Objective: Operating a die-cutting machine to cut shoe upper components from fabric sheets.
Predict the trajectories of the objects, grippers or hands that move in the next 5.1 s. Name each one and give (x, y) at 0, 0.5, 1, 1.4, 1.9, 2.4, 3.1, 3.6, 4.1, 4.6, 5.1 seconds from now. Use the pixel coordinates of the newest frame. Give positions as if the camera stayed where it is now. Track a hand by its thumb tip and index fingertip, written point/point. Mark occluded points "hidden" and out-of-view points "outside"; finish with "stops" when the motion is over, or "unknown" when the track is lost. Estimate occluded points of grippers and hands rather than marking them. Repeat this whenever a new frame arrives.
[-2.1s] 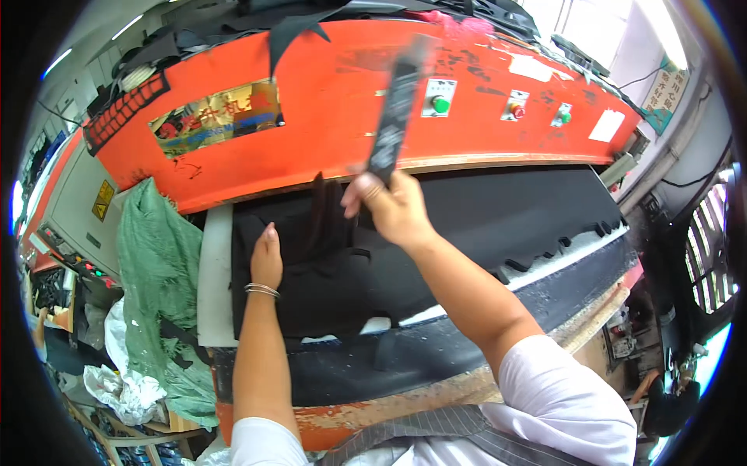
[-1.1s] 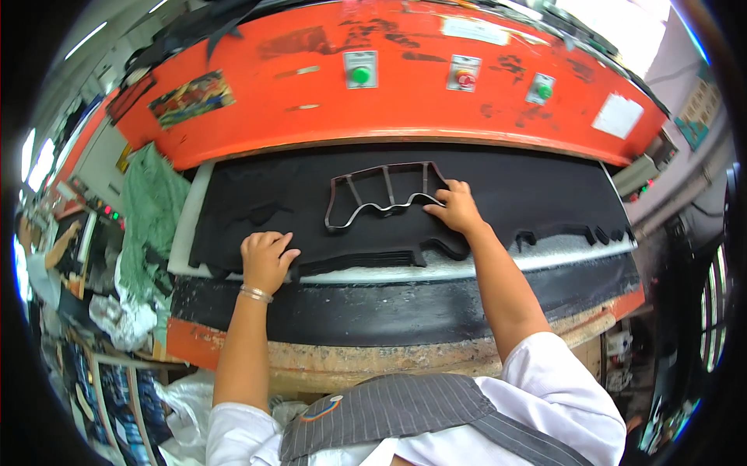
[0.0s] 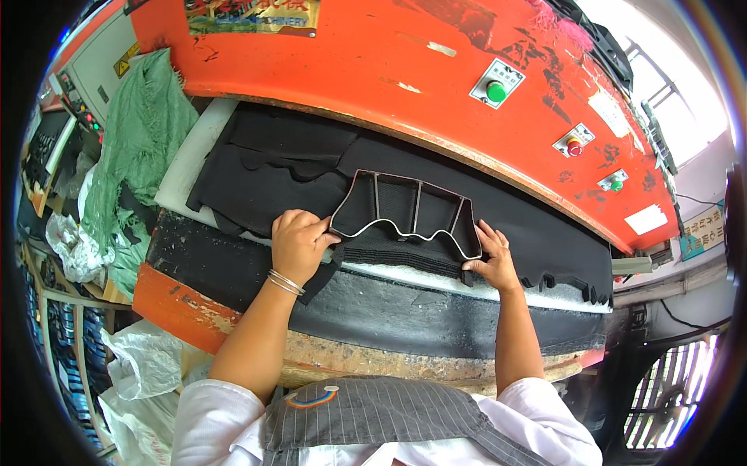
metal cutting die: (405, 212) (420, 207) hidden hidden hidden (405, 192) (426, 153) (420, 154) (417, 157) (427, 156) hidden
sliding press table with white cutting board: (385, 280) (385, 280) (385, 280) (411, 228) (418, 223) (414, 268) (414, 268) (414, 268) (414, 268) (436, 266) (501, 230)
left hand: (336, 238)/(331, 221) (353, 204)/(344, 180) (527, 154)/(501, 153) (397, 297)/(386, 295) (385, 293)/(374, 292) (356, 224)/(350, 213) (388, 242)/(389, 210) (379, 218)/(377, 191) (361, 178)/(349, 166) (358, 170)/(343, 156) (524, 116)/(515, 115)
right hand: (462, 270)/(474, 227) (527, 247)/(540, 230) (644, 210)/(643, 216) (457, 320)/(463, 285) (415, 326)/(424, 305) (442, 229)/(452, 178) (456, 195)/(467, 199) (427, 187)/(439, 179) (461, 208)/(483, 181) (463, 200)/(484, 177) (632, 174)/(636, 186)

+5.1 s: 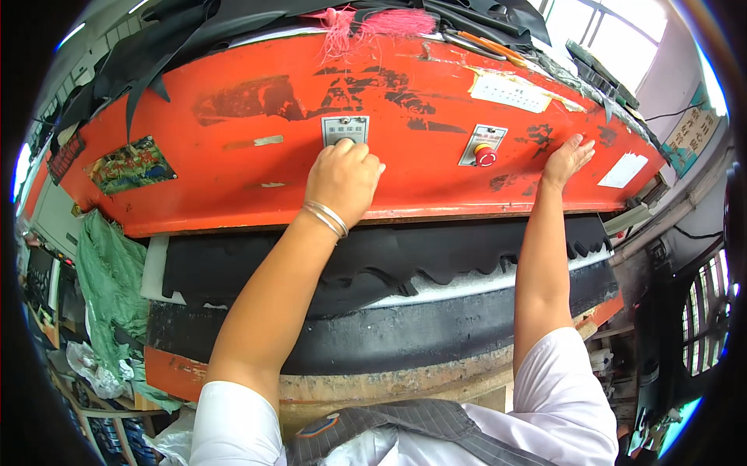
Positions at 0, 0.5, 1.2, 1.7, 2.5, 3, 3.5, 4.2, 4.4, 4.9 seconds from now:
metal cutting die: hidden hidden (324, 243) (322, 227) (328, 197) (536, 263) (572, 322) stops
stack of black fabric sheets: (391, 256) (391, 256) (391, 256) (391, 256) (391, 256) (391, 256) (408, 211) (423, 223) (422, 221) (428, 225)
sliding press table with white cutting board: (391, 306) (403, 291) (388, 310) (440, 296) stops
left hand: (384, 167)/(373, 171) (325, 389)/(320, 385) (319, 400)/(309, 401) (280, 263)/(276, 255) (285, 221)/(273, 199) (325, 254)/(322, 232) (417, 277)/(415, 275) (422, 235)/(410, 247) (422, 243)/(401, 269) (422, 260)/(393, 280)
right hand: (580, 138)/(593, 145) (438, 290)/(449, 255) (362, 297)/(364, 286) (377, 251)/(382, 248) (327, 230)/(332, 214) (518, 247)/(515, 238) (559, 277)/(547, 276) (551, 216)/(544, 221) (550, 224)/(544, 232) (561, 232)/(551, 234)

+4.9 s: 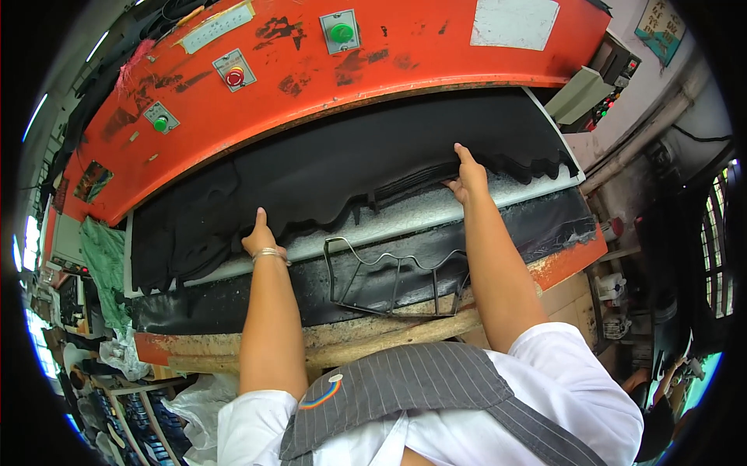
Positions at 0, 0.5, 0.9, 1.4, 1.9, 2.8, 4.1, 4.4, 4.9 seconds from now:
metal cutting die: (394, 281) (394, 281) (394, 281) (394, 281) (354, 287) (269, 203) (266, 197) stops
stack of black fabric sheets: (350, 169) (355, 164) (354, 160) (345, 172) (309, 198) stops
sliding press table with white cutting board: (364, 247) (364, 247) (364, 247) (364, 247) (364, 247) (364, 247) (364, 247) (364, 247) (316, 253)
left hand: (260, 208)/(254, 230) (274, 209)/(273, 214) (277, 214)/(272, 220) (269, 244)/(257, 239) (251, 235)/(246, 226) (245, 240)/(246, 227) (257, 232)/(250, 226) (257, 232)/(252, 226) (253, 232)/(244, 223)
right hand: (457, 145)/(455, 151) (537, 143)/(532, 144) (528, 150)/(529, 152) (444, 282)/(446, 245) (421, 321)/(403, 288) (326, 220)/(308, 196) (353, 208)/(350, 175) (354, 208)/(351, 176) (349, 206)/(347, 166)

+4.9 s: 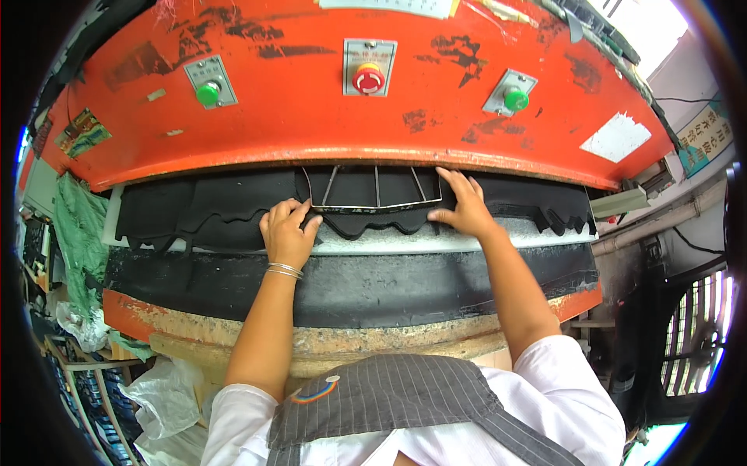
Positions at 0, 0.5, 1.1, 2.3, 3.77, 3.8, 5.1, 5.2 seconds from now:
metal cutting die: (373, 189) hidden hidden (379, 189) (376, 157) (376, 157) hidden hidden
sliding press table with white cutting board: (356, 256) (364, 211) (349, 233) (341, 284) (341, 284) (341, 284) (360, 262) (355, 256)
left hand: (315, 218)/(304, 205) (229, 83)/(221, 103) (336, 312)/(329, 313) (349, 213)/(334, 192) (319, 173)/(312, 169) (319, 173)/(311, 169) (353, 364)/(347, 366) (350, 363)/(344, 365)
right hand: (431, 220)/(440, 180) (533, 65)/(564, 56) (403, 332)/(405, 303) (418, 240)/(418, 229) (429, 174)/(438, 164) (429, 173)/(438, 160) (401, 376)/(392, 357) (400, 376)/(390, 356)

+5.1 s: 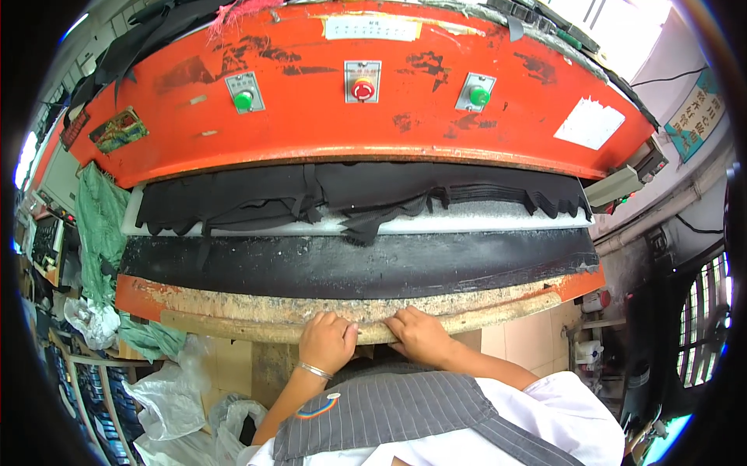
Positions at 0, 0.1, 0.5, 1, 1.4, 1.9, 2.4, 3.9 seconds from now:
metal cutting die: hidden hidden (368, 145) (366, 156) (364, 152) (425, 94) (548, 187) (536, 191)
left hand: (353, 327)/(348, 330) (351, 326)/(346, 329) (328, 209)/(325, 206) (333, 175)/(326, 173) (337, 164)/(330, 165) (354, 160)/(352, 148) (453, 179)/(453, 161) (477, 222)/(479, 208)
right hand: (397, 343)/(388, 323) (396, 343)/(387, 322) (393, 205)/(393, 199) (380, 175)/(384, 175) (374, 177)/(381, 167) (401, 140)/(395, 131) (546, 152)/(546, 150) (566, 217)/(575, 220)

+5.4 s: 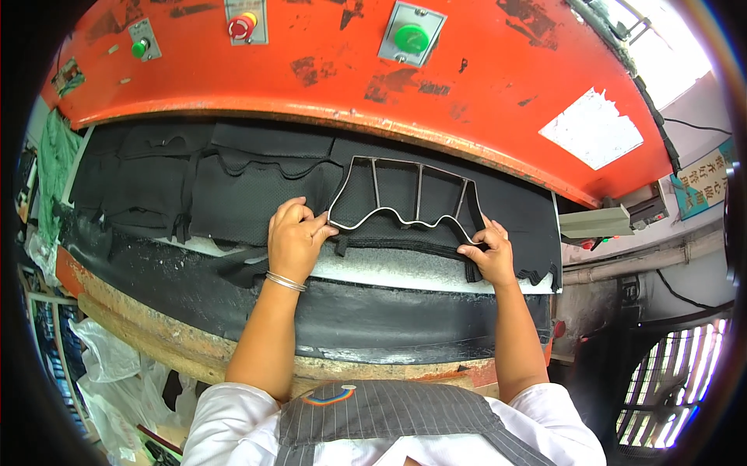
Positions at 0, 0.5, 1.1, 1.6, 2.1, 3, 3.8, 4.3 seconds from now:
metal cutting die: (409, 200) (405, 171) (405, 171) (405, 171) (405, 171) (440, 139) (418, 137) (419, 142)
sliding press table with white cutting board: (309, 276) (309, 276) (309, 276) (303, 192) (356, 229) stops
left hand: (331, 231)/(325, 218) (179, 92)/(160, 86) (212, 154)/(194, 129) (316, 294)/(307, 284) (333, 221)/(333, 210) (400, 206)/(392, 175) (355, 154)/(349, 143) (356, 147)/(350, 139)
right hand: (459, 251)/(476, 244) (421, 180)/(446, 150) (379, 169)/(394, 145) (387, 318)/(400, 290) (424, 255)/(427, 232) (456, 167)/(465, 163) (456, 177)/(476, 148) (458, 177)/(477, 150)

